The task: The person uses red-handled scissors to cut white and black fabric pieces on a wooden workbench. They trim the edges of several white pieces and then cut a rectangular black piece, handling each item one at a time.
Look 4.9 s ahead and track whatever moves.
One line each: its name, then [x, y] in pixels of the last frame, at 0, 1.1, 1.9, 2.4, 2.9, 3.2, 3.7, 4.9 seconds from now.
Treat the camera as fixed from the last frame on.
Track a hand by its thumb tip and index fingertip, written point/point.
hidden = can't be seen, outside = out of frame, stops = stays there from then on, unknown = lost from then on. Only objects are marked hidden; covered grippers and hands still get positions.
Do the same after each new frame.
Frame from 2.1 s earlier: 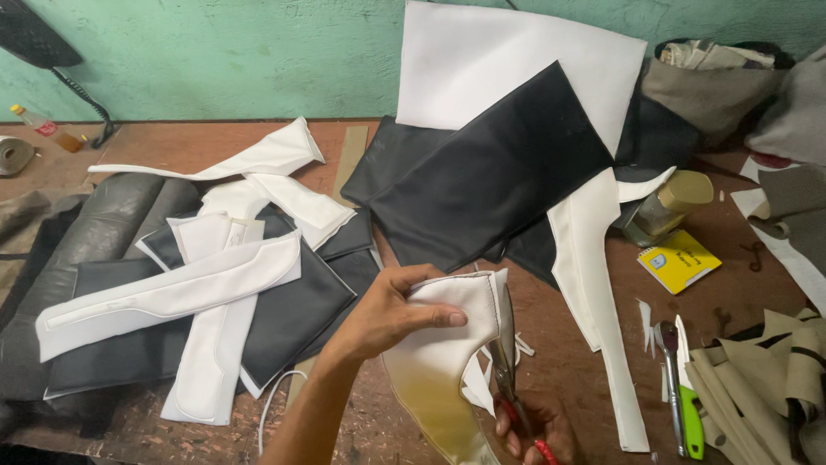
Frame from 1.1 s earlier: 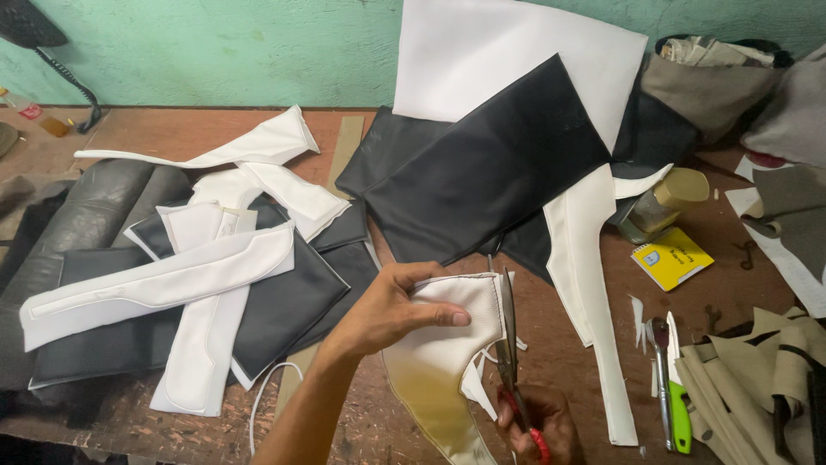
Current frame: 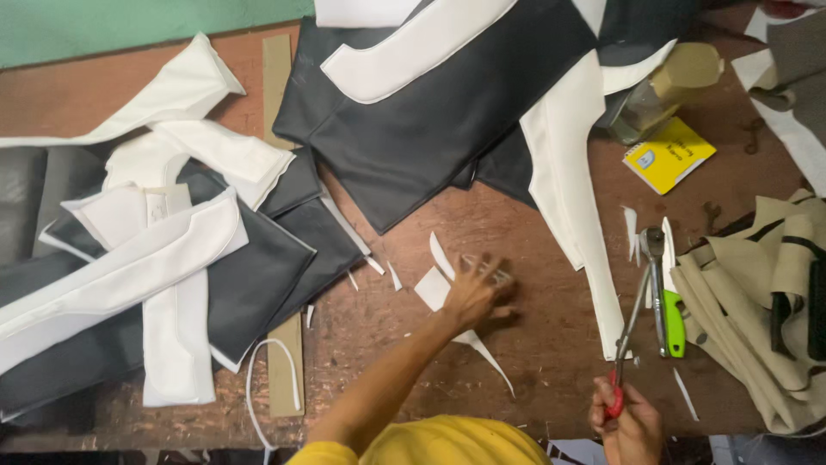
red-handled scissors: [623, 351] [464, 346] [476, 367] [484, 381] [498, 411] [496, 412] [491, 409] [484, 401]
long white stitched panel with backing: [110, 278] [110, 278] [141, 307] [306, 314] [330, 338] [330, 345] [333, 347] [342, 352]
left hand: [500, 302]/[506, 271] [438, 377]/[438, 353] [206, 241]/[212, 240] [374, 328]/[381, 317] [397, 376]/[398, 362] [394, 374]/[394, 359] [395, 375]/[395, 358] [405, 378]/[403, 357]
right hand: [606, 387]/[597, 380] [461, 373]/[453, 358] unknown

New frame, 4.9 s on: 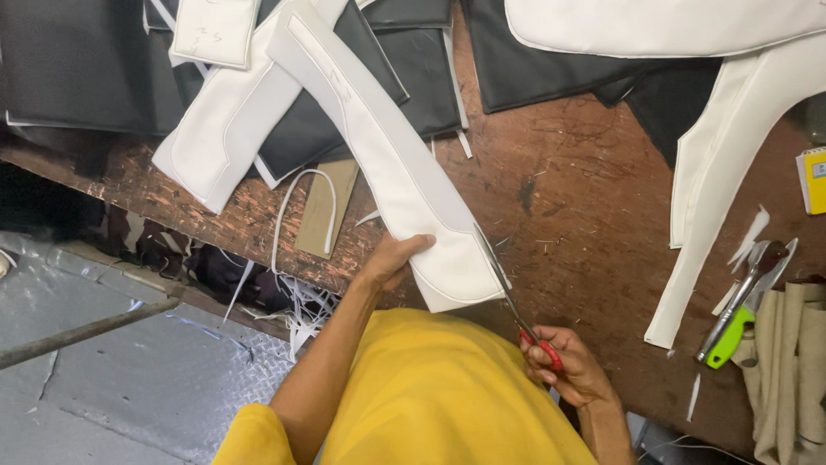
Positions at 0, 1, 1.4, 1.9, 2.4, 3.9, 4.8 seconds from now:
red-handled scissors: [512, 307] [510, 311] [487, 298] [478, 295] [474, 293] [493, 297] [531, 227]
long white stitched panel with backing: [383, 155] [402, 149] [391, 163] [393, 169] [391, 159] [430, 174] [509, 206]
left hand: [431, 239]/[432, 217] [435, 250]/[437, 217] [406, 259]/[413, 212] [404, 265]/[413, 219] [409, 251]/[408, 215] [460, 262]/[461, 240] [507, 307]/[519, 270]
right hand: [533, 350]/[527, 350] [539, 355]/[527, 355] [526, 340]/[518, 338] [515, 332]/[511, 331] [506, 333]/[504, 333] [500, 324]/[479, 313] [536, 271]/[525, 273]

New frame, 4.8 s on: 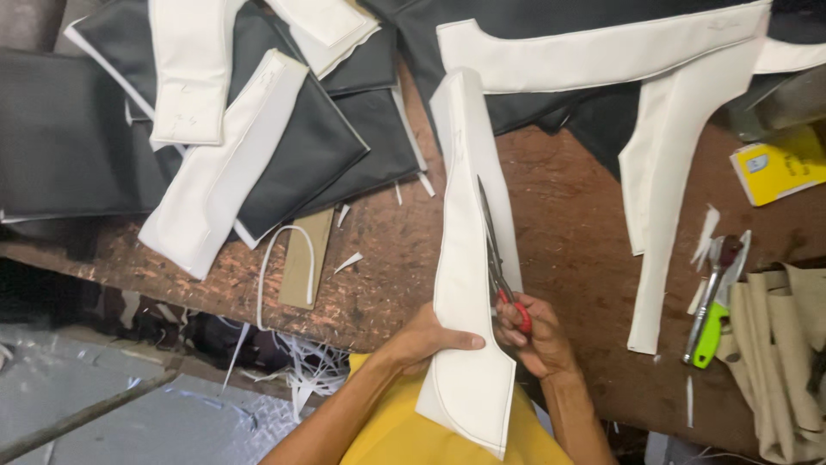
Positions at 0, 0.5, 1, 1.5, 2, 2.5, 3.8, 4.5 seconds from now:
red-handled scissors: [497, 267] [522, 238] [532, 210] [519, 215] [528, 217] [545, 208] [593, 195] [575, 241]
long white stitched panel with backing: [465, 258] [484, 256] [488, 248] [488, 201] [495, 208] [499, 229] [499, 241] [430, 249]
left hand: [480, 346]/[490, 309] [485, 359]/[490, 316] [486, 352]/[489, 308] [486, 165]/[488, 126] [529, 151]/[518, 130] [531, 191]/[526, 162] [506, 260]/[501, 220] [505, 230]/[498, 218]
right hand: [507, 308]/[499, 310] [524, 275]/[521, 280] [531, 254]/[524, 254] [512, 261]/[502, 249] [517, 267]/[509, 255] [535, 257]/[524, 243] [566, 251]/[559, 233] [550, 295]/[540, 280]

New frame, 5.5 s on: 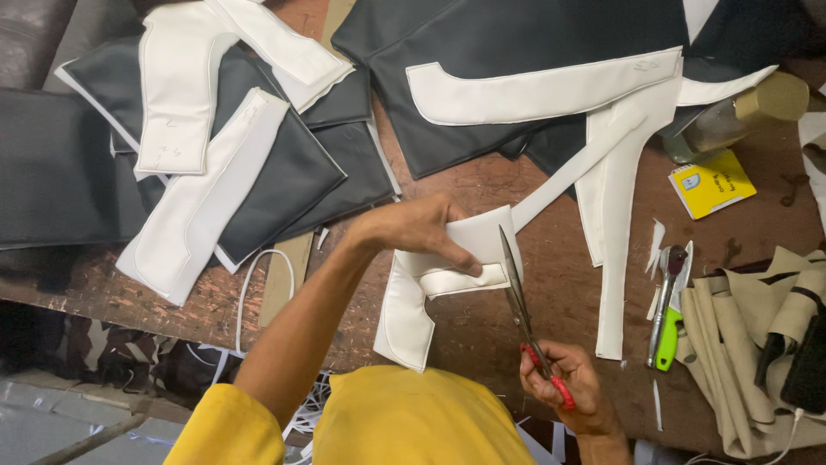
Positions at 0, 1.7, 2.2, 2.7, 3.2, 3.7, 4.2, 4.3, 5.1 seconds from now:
red-handled scissors: [525, 329] [569, 298] [502, 311] [477, 357] [471, 347] stops
long white stitched panel with backing: [419, 278] [385, 130] [312, 113] [369, 188] [375, 200] [375, 201] [382, 210] [384, 212] [394, 224]
left hand: [471, 274]/[472, 262] outside [331, 211]/[329, 205] [427, 295]/[428, 281] [436, 310]/[422, 282] [433, 312]/[424, 285] [434, 310]/[433, 295] [436, 312]/[435, 296] [426, 291]/[423, 285]
right hand: [544, 387]/[526, 372] [566, 350]/[553, 341] [501, 353]/[494, 352] [495, 392]/[489, 397] [491, 382]/[488, 390] [489, 384]/[489, 393] [487, 383]/[487, 389] stops

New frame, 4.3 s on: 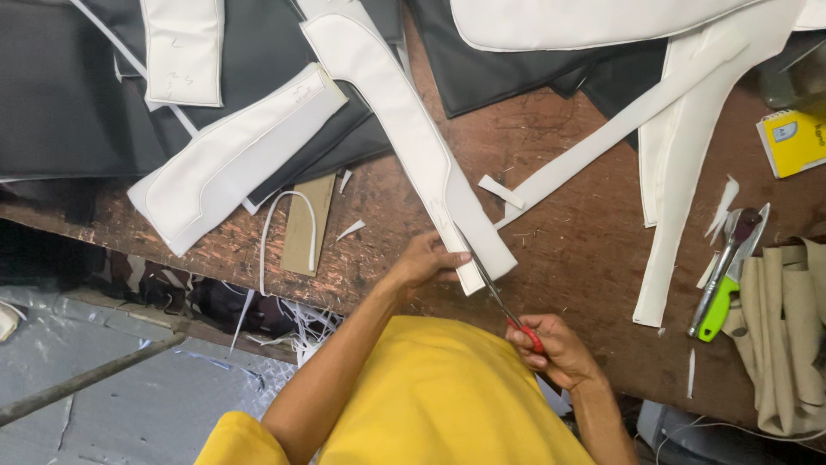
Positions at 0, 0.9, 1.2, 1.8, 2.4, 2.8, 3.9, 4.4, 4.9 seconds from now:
red-handled scissors: [497, 297] [501, 296] [502, 290] [503, 290] [502, 290] [512, 290] [515, 292] [511, 299] [514, 301]
long white stitched panel with backing: [413, 142] [423, 156] [433, 173] [438, 179] [444, 183] [459, 196] [468, 209] [464, 217] [467, 223]
left hand: [465, 256]/[464, 239] [455, 233]/[452, 227] [465, 249]/[464, 242] [475, 254]/[474, 246] [477, 242]/[478, 236] [493, 248]/[493, 248] [496, 275]/[499, 271] [483, 284]/[490, 273] [488, 264]/[490, 256]

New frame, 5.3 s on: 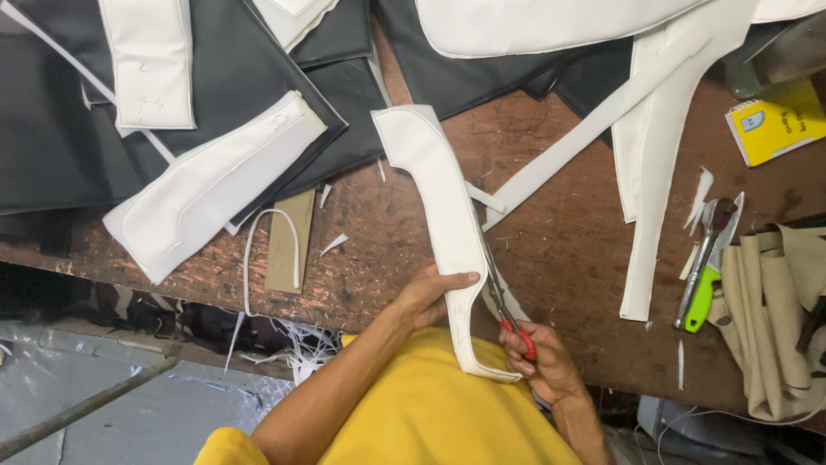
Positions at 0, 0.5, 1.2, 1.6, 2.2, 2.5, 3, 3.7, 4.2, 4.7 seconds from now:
red-handled scissors: [502, 304] [503, 294] [507, 284] [520, 269] [540, 260] [537, 260] [541, 260] [552, 264] [542, 265] [549, 270]
long white stitched panel with backing: [454, 232] [459, 231] [473, 237] [488, 229] [512, 174] [513, 161] [513, 174] [514, 195] [495, 208] [494, 222]
left hand: [473, 277]/[476, 265] [477, 290]/[480, 276] [482, 304]/[485, 290] [478, 216]/[492, 199] [536, 183]/[531, 145] [538, 185]/[533, 143] [536, 213]/[528, 176] [525, 256]/[524, 213] [517, 209]/[512, 162] [542, 215]/[530, 179]
right hand: [513, 337]/[505, 340] [511, 328]/[504, 330] [508, 313]/[502, 313] [517, 312]/[515, 309] [538, 316]/[521, 299] [530, 309]/[522, 301] [553, 310]/[523, 299] [550, 312]/[533, 303] [537, 322]/[528, 311] [542, 323]/[529, 313]

